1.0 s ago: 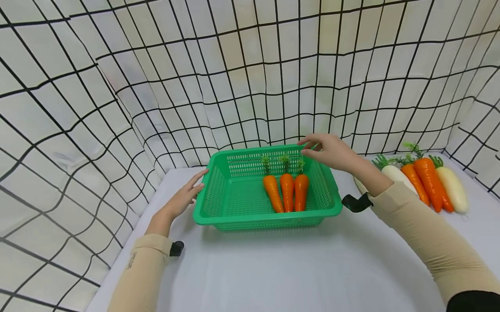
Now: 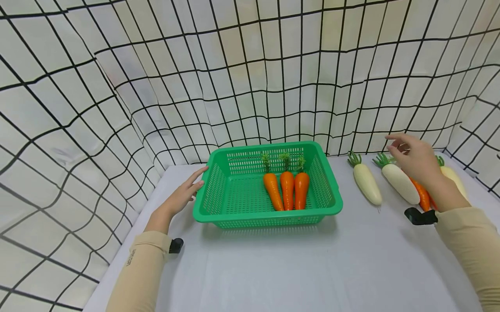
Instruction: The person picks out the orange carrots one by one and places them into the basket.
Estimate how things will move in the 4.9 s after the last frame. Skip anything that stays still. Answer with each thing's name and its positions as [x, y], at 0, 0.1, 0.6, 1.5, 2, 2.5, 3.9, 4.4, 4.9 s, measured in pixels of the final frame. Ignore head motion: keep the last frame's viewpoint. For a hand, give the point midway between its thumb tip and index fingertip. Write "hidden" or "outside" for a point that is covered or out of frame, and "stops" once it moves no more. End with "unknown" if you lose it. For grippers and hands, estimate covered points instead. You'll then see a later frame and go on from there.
long orange carrot: [430, 181] [430, 181] [430, 182] [431, 179] [428, 167] [404, 154] [326, 152] [303, 154] [287, 153]
right hand: [376, 142] [382, 143] [408, 154] [415, 161] [411, 146] [385, 134] [311, 131] [288, 134] [274, 133]

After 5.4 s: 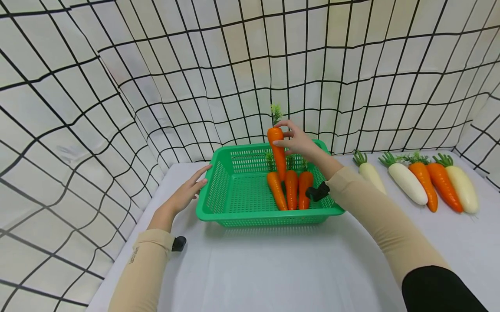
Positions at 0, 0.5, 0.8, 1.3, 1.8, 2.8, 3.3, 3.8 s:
long orange carrot: [278, 152] [264, 169] [260, 178] [262, 181] [267, 187] stops
right hand: [265, 134] [247, 153] [242, 163] [247, 166] [252, 174] [256, 165] [271, 151] [313, 142]

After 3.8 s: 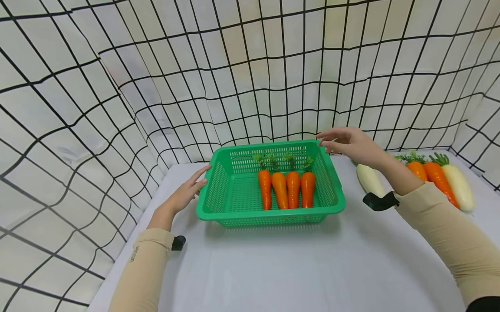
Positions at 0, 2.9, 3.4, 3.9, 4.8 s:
lighter orange carrot: [418, 174] hidden hidden hidden [386, 159]

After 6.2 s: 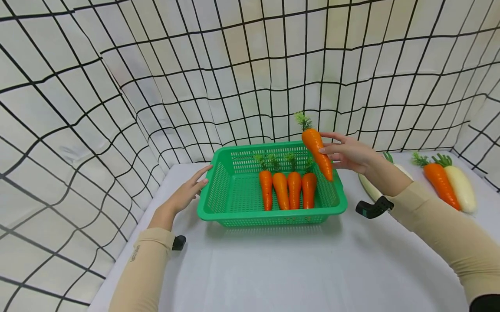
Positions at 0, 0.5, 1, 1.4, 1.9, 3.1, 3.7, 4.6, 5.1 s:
lighter orange carrot: [318, 153] [296, 146] [284, 144] [271, 152] [262, 159] [252, 179] [252, 189] stops
right hand: [310, 142] [289, 137] [276, 135] [262, 138] [252, 145] [236, 165] [241, 175] [241, 169] [260, 154]

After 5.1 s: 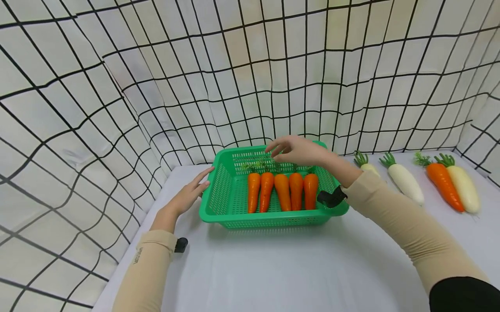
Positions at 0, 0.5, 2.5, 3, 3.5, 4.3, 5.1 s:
plump orange carrot: [444, 185] [444, 185] hidden hidden hidden [389, 138] [338, 139]
right hand: [261, 156] [306, 148] unknown

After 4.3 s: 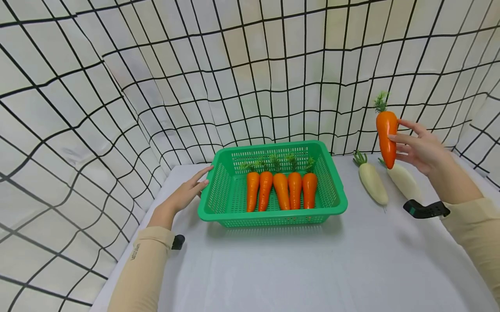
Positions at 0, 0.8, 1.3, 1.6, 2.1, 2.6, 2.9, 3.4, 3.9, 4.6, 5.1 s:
plump orange carrot: [388, 138] [336, 139] [314, 133] [302, 132] [281, 137] [259, 148] [251, 158] [245, 173] [245, 175] [236, 193] [234, 195]
right hand: [380, 125] [330, 125] [307, 121] [295, 119] [275, 126] [252, 135] [241, 146] [232, 160] [232, 161] [231, 175] [233, 181]

